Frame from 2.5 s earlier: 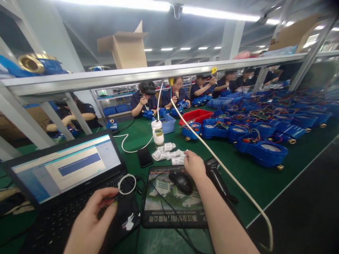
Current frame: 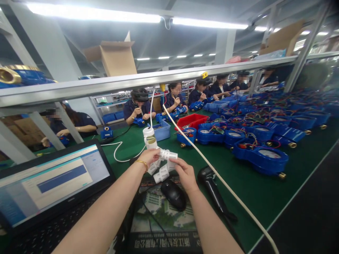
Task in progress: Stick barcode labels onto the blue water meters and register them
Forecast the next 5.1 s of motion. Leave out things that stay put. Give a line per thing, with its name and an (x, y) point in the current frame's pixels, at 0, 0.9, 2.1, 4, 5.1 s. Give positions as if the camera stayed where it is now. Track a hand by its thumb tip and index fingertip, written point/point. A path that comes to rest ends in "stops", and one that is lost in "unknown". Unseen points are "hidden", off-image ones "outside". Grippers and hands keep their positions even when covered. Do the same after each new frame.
strip of white barcode labels: (162, 162) (165, 165) (167, 167) (149, 182) (149, 182)
left hand: (161, 149)/(161, 151) (166, 158)/(166, 157) (169, 161)/(170, 157) unknown
right hand: (176, 166)/(170, 160) (174, 163)/(172, 159) (175, 163)/(174, 157) (74, 245)/(90, 236) outside

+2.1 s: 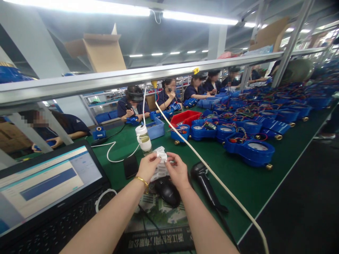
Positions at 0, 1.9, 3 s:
strip of white barcode labels: (160, 165) (142, 182) (142, 182)
right hand: (168, 161)/(167, 155) outside/(78, 243) unknown

